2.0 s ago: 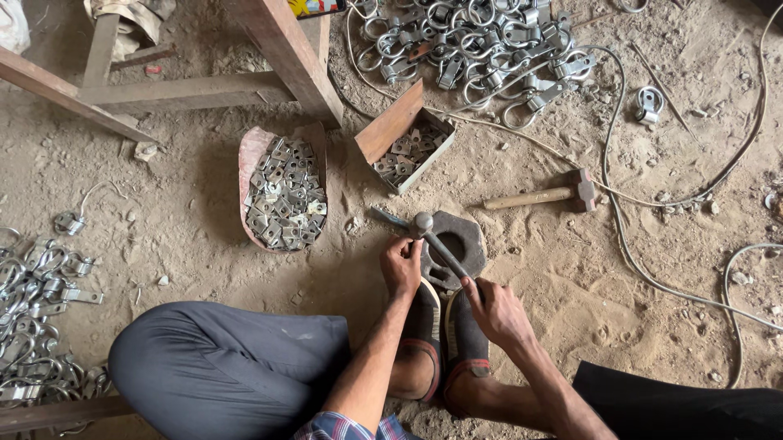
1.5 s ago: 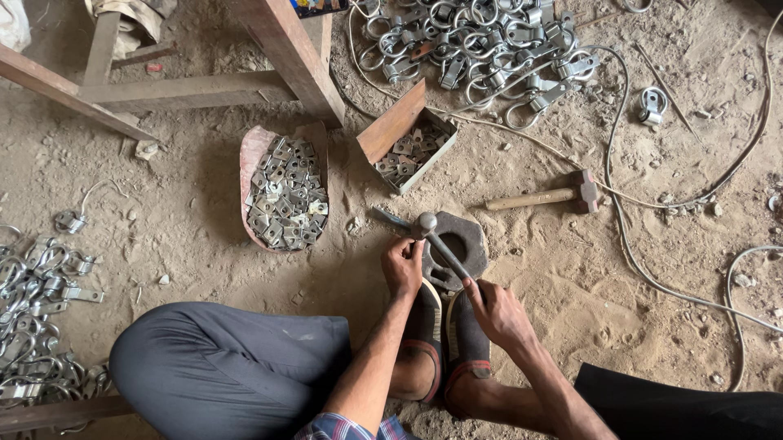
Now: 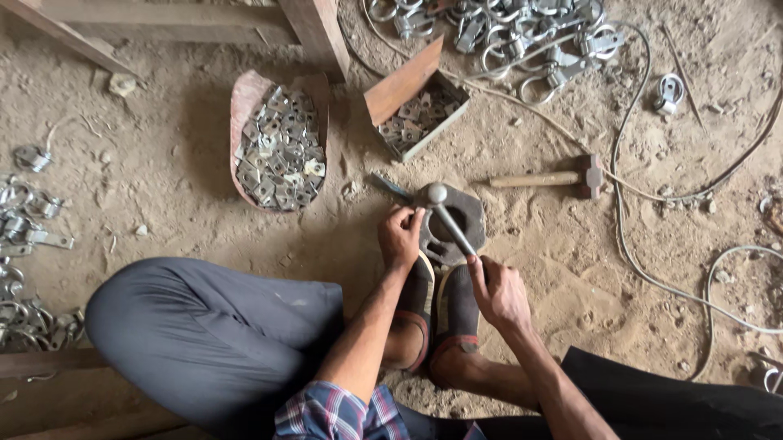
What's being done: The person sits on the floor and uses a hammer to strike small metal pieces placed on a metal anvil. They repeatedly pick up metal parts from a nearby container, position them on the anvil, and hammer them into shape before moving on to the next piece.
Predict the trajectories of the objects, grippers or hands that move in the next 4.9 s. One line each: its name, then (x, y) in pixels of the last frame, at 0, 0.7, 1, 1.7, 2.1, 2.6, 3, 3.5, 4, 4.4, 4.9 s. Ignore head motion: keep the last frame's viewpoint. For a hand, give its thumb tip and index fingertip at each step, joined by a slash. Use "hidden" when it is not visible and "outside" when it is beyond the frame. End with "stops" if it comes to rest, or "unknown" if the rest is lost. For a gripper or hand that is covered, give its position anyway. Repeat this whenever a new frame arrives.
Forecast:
ball-peen hammer with metal handle: (451, 224) (441, 225) (441, 225) (441, 226) (441, 225) (440, 225) (441, 225) (440, 223) (467, 210) stops
left hand: (422, 209)/(416, 215) (419, 208)/(416, 215) (421, 213)/(415, 208) (419, 212)/(414, 209) (420, 212)/(414, 206) (417, 209)/(413, 206) (421, 211)/(413, 205) (419, 205)/(414, 208) (426, 209)/(422, 203) (435, 214)/(425, 201) (437, 210)/(420, 181)

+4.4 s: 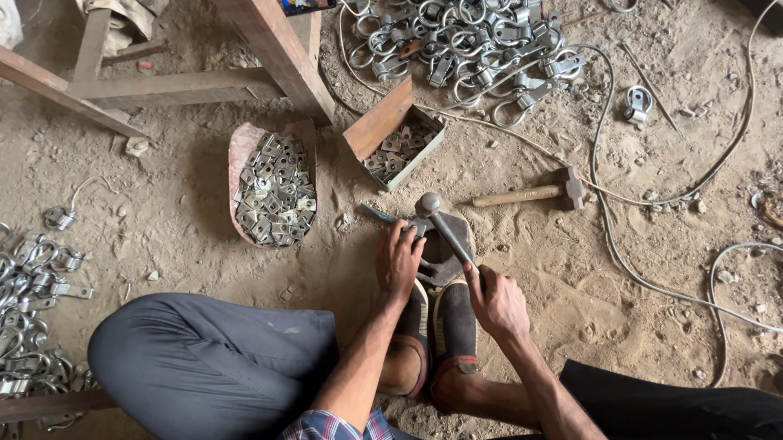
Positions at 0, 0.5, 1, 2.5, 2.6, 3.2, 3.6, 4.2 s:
ball-peen hammer with metal handle: (447, 233) (452, 236) (449, 242) (457, 242) stops
left hand: (423, 240)/(412, 229) (424, 237)/(403, 210) (424, 239)/(400, 204) (425, 239)/(414, 223) (425, 239)/(414, 223) (428, 241)/(418, 224) (426, 239)/(416, 223) (430, 237)/(404, 207)
right hand: (469, 268)/(476, 289) (474, 271)/(481, 290) (469, 276)/(483, 292) (476, 275)/(487, 300) (476, 274)/(487, 302) (476, 276)/(487, 303) (476, 275)/(487, 301) (478, 272)/(493, 281)

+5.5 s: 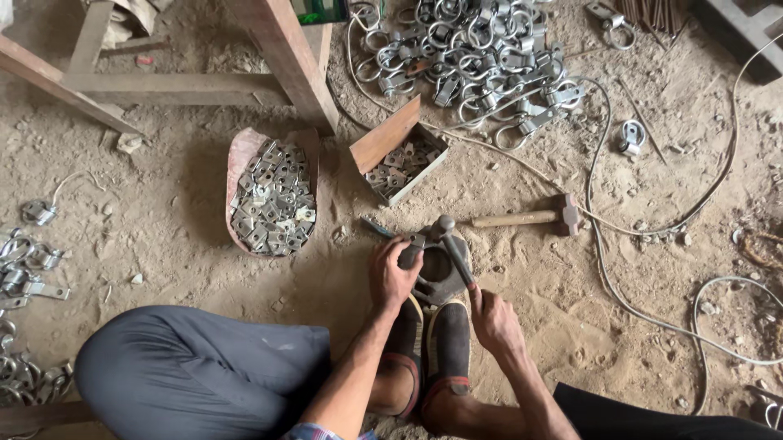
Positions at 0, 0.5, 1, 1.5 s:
small metal bracket with hole: (412, 251) (421, 239) stops
left hand: (420, 252)/(407, 242) (426, 244)/(410, 226) (425, 242)/(411, 221) (421, 253)/(410, 228)

